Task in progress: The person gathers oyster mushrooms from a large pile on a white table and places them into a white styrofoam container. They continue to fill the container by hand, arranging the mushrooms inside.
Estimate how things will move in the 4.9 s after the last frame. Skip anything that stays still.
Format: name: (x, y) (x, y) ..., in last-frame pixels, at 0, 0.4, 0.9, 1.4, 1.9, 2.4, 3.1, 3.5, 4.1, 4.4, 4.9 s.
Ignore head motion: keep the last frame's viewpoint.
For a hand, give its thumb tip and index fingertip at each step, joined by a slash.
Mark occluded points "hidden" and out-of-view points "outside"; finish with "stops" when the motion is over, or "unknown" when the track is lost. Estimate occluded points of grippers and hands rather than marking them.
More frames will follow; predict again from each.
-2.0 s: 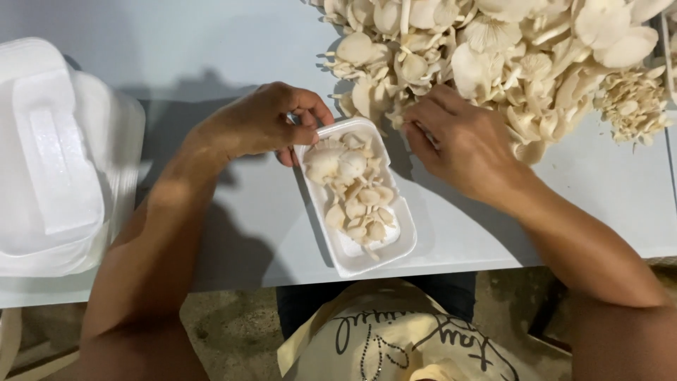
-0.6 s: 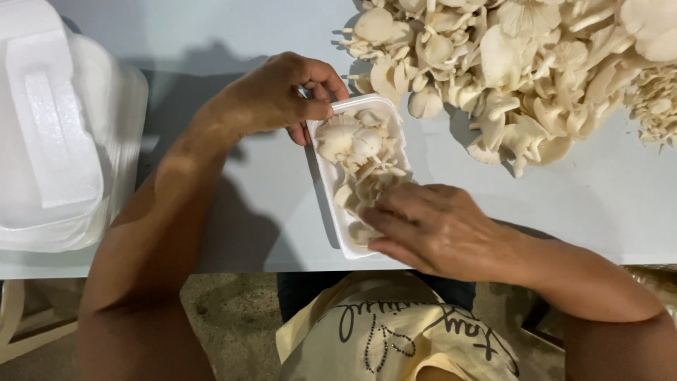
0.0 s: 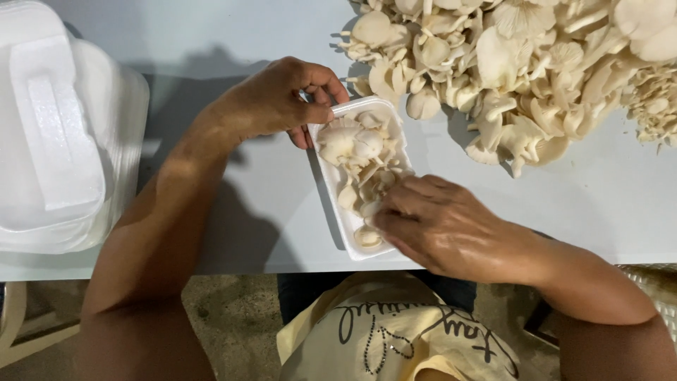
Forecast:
white styrofoam tray: (363, 178) (362, 177) (374, 184) (377, 184) (376, 184) (375, 182) (377, 193) stops
cluster of small oyster mushrooms: (376, 206) (373, 206) (380, 192) (379, 184) (383, 196) (391, 199) stops
bunch of large oyster mushrooms: (505, 51) (505, 51) (505, 51) (505, 51) (505, 51) (505, 51) (505, 51) (505, 51) (505, 51) (523, 42) (557, 26)
left hand: (331, 116)/(345, 109) (332, 118)/(345, 109) (339, 126)/(350, 117) (343, 129)/(354, 118) (342, 130)/(353, 119) (343, 125)/(354, 116) (341, 133)/(353, 125) (342, 135)/(355, 125) (351, 128)/(360, 123) stops
right hand: (388, 233)/(379, 224) (384, 231)/(386, 225) (373, 213)/(373, 208) (377, 199)/(366, 192) (394, 226)/(383, 218) (388, 250)/(382, 241) (425, 94)/(414, 84) (419, 80)/(410, 80) (451, 88)/(429, 97) (444, 73)/(462, 25) (547, 36)/outside

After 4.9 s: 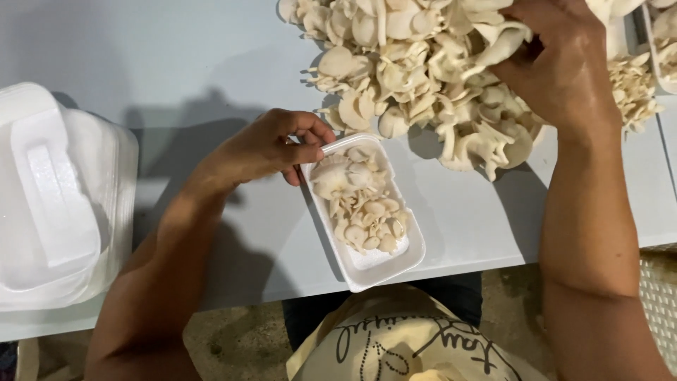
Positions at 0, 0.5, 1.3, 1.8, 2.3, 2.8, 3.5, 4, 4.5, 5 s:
bunch of large oyster mushrooms: (497, 44) (480, 49) stops
round-capped oyster mushroom: hidden hidden hidden hidden (395, 81) (386, 128) (368, 219) (385, 209) stops
small oyster mushroom: hidden hidden hidden hidden hidden hidden hidden hidden (386, 107) (365, 149)
left hand: (324, 153)/(334, 146) (321, 148)/(330, 142) (322, 145)/(329, 140) (321, 144)/(331, 138) (322, 147)/(332, 141) (345, 133)/(343, 100) (364, 224)/(372, 222) (310, 121)/(311, 120) (327, 139)/(331, 140) (310, 92)/(304, 79)
right hand: (493, 53)/(502, 15) (479, 63)/(456, 81) (391, 172)/(390, 178) (368, 197)/(365, 204) (400, 76)/(401, 72) (401, 132)/(390, 128) (395, 218)/(378, 215) (411, 131)/(403, 141) (382, 117)/(387, 108) (379, 158)/(373, 153)

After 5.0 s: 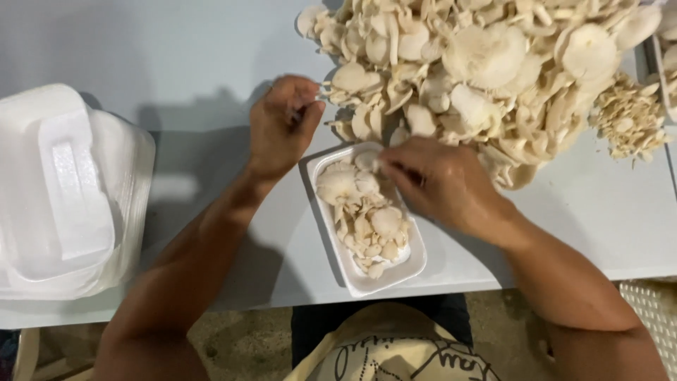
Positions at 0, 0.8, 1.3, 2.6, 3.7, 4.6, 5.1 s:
small oyster mushroom: (369, 162) (380, 192) (375, 198) hidden hidden hidden hidden
flat cream oyster mushroom: (350, 77) (349, 95) (366, 192) hidden hidden hidden hidden
broad white oyster mushroom: hidden (405, 149) (405, 149) (405, 149) (412, 155) (372, 200) (372, 200)
small pale oyster mushroom: hidden hidden hidden hidden hidden (368, 147) (357, 168)
left hand: (320, 105)/(315, 92) (296, 93)/(329, 96) (364, 194)/(368, 177) (326, 124)/(331, 139) (322, 141)/(345, 124) (369, 164)/(358, 155) (328, 157)/(332, 157)
right hand: (382, 172)/(378, 166) (382, 199)/(383, 195) (398, 217)/(375, 221) (392, 125)/(393, 121) (430, 160)/(419, 150) (370, 155)/(373, 144) (366, 166)/(359, 158)

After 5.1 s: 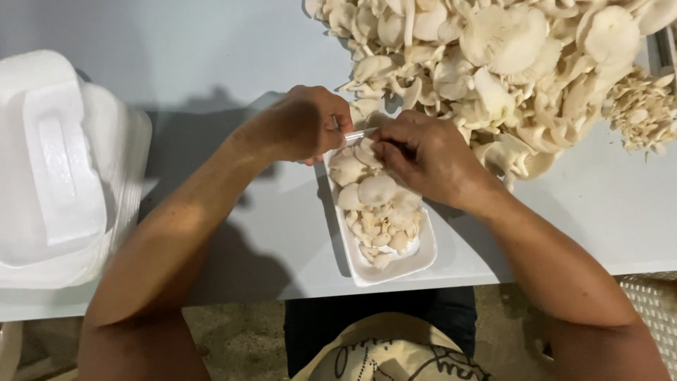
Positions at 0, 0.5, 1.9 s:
small pale oyster mushroom: (369, 151) (376, 138) (380, 150)
left hand: (337, 141)/(341, 141) (350, 102)/(355, 87) (329, 126)/(335, 130)
right hand: (379, 150)/(371, 141) (408, 117)/(394, 108) (385, 151)/(376, 139)

